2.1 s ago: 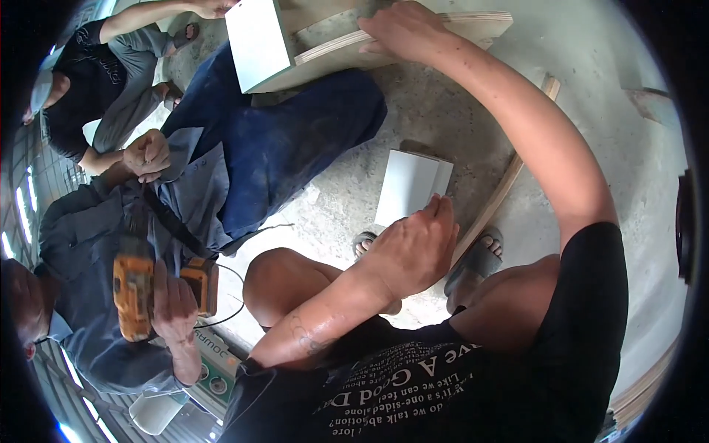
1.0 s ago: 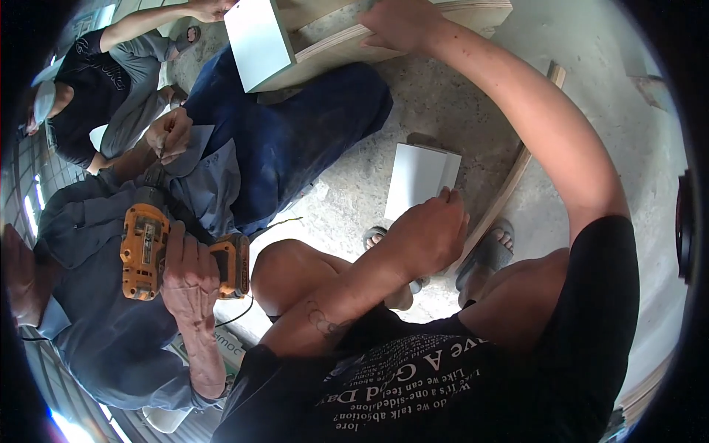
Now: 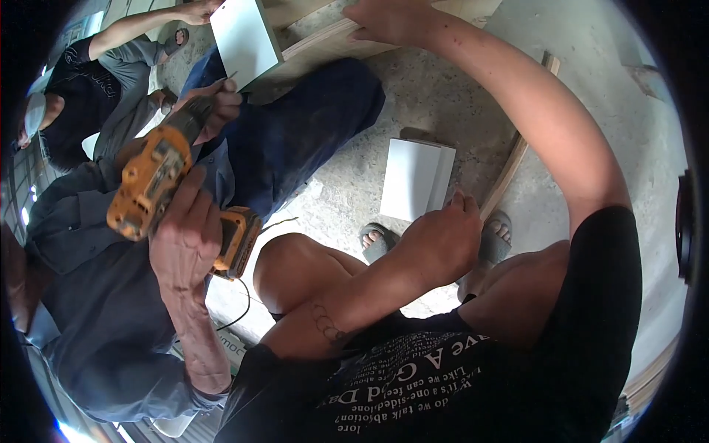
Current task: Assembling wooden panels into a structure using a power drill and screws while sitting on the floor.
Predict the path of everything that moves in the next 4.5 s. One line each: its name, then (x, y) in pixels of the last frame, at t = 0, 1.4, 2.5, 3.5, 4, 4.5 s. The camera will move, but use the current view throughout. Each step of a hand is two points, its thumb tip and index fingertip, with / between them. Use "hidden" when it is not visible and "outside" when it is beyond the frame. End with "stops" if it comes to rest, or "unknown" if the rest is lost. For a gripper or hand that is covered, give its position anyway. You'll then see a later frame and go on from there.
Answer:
left hand: (474, 225)/(461, 203) (463, 246)/(458, 212) (454, 254)/(448, 221) (453, 252)/(449, 219) (450, 246)/(445, 214) (448, 248)/(444, 220)

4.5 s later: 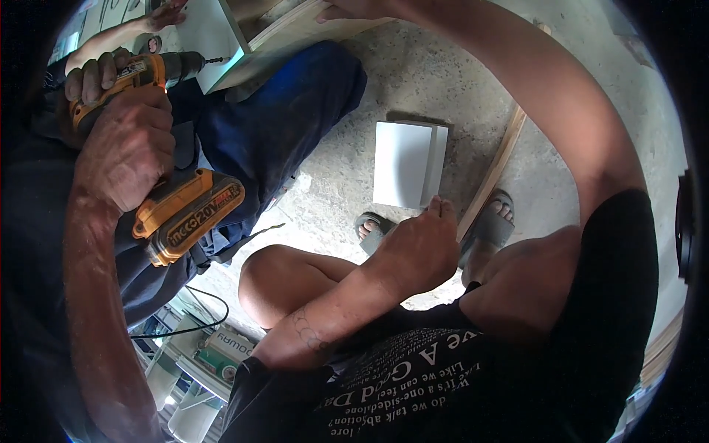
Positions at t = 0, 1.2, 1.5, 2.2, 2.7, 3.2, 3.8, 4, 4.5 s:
left hand: (440, 240)/(435, 208) (434, 240)/(428, 204) (434, 240)/(428, 204) (429, 241)/(425, 204) (428, 242)/(425, 206) (436, 232)/(429, 198) (437, 227)/(430, 195) (436, 229)/(430, 196) (445, 227)/(439, 194)

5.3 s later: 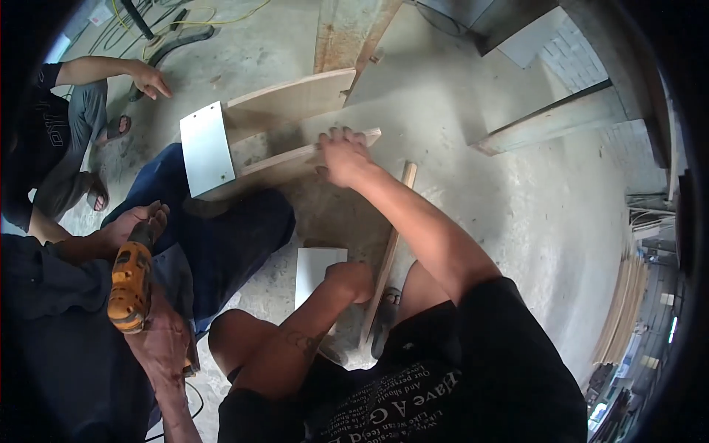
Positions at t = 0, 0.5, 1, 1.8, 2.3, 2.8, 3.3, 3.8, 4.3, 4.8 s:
long narrow wooden strip: (391, 246) (391, 246) (386, 255) (382, 215) (379, 229) (381, 204) (374, 206) stops
left hand: (362, 293)/(358, 290) (364, 296)/(356, 281) (367, 308)/(358, 299) (352, 327)/(343, 308) (357, 332)/(352, 312) (363, 332)/(356, 312) (361, 335)/(354, 314) stops
right hand: (321, 168)/(327, 141) (317, 245)/(329, 229) (385, 247)/(397, 246) (374, 192)/(380, 183) (361, 203)/(364, 202) (366, 191)/(369, 190) (361, 189)/(362, 193) (363, 187)/(365, 193) (353, 182)/(356, 184) (357, 181)/(362, 183)

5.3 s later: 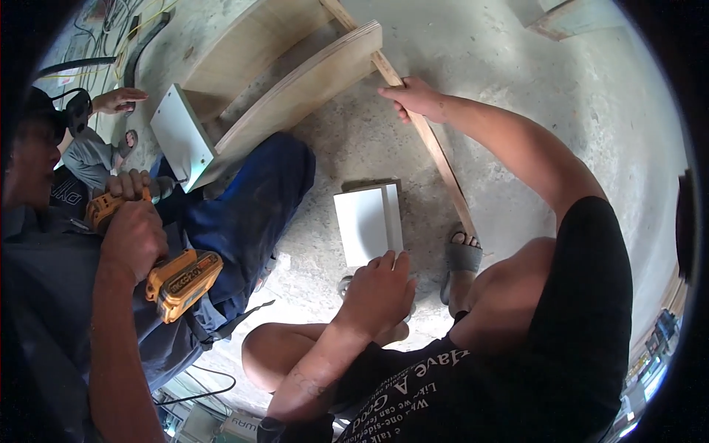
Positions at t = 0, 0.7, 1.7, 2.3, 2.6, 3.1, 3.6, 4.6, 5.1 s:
long narrow wooden strip: (414, 113) (416, 111) (418, 111) (473, 87) (464, 98) (458, 106) (456, 109) (454, 107) (451, 105)
left hand: (415, 284)/(405, 256) (414, 284)/(406, 258) (415, 282)/(406, 262) (410, 289)/(399, 259) (419, 286)/(409, 254) (413, 290)/(400, 259) (413, 288)/(403, 256) (434, 313)/(422, 271) (445, 301)/(436, 259)
right hand: (382, 91)/(395, 100) (382, 94)/(396, 101) (385, 93)/(400, 97) (468, 89)/(476, 83) (462, 99)/(470, 88) (456, 111)/(459, 100) (451, 108)/(458, 100) (463, 129)/(476, 126) (459, 129)/(477, 130)

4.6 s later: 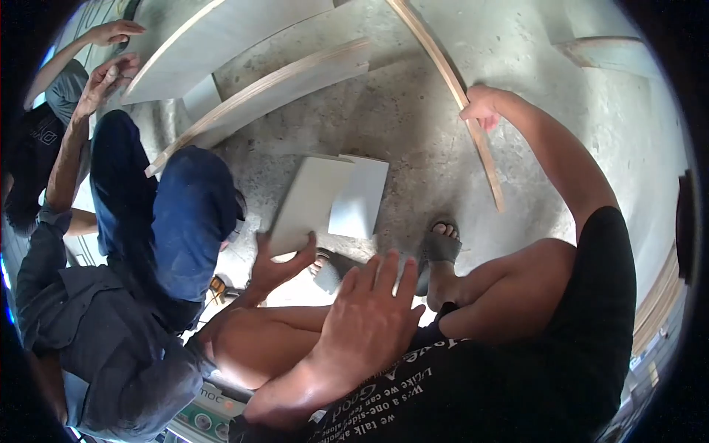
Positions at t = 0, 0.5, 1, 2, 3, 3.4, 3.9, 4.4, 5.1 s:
left hand: (417, 308)/(411, 261) (428, 295)/(424, 249) (417, 303)/(409, 257) (406, 307)/(400, 261) (408, 304)/(403, 257) (409, 302)/(403, 257) (411, 301)/(404, 257) (407, 298)/(400, 257) (405, 298)/(398, 257)

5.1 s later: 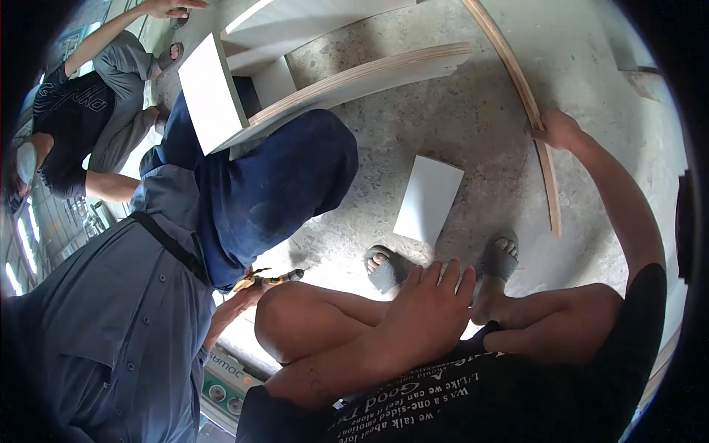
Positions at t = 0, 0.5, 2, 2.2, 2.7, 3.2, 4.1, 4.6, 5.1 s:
long narrow wooden strip: (531, 109) (531, 113) (525, 104) (527, 106) (526, 106) (537, 103) (536, 111) (535, 114) (546, 121)
left hand: (465, 311)/(466, 270) (465, 309)/(466, 266) (463, 293)/(464, 261) (464, 286)/(464, 264) (457, 277)/(456, 264) (469, 280)/(465, 259) (469, 289)/(467, 271) (472, 302)/(468, 284) (460, 329)/(459, 305)
right hand: (532, 136)/(549, 133) (531, 137)/(549, 133) (533, 139)/(545, 129) (534, 139)/(545, 131) (530, 124)/(536, 109) (540, 128)/(550, 122) (542, 140)/(550, 135) (541, 141)/(550, 141) (546, 149)/(557, 146)

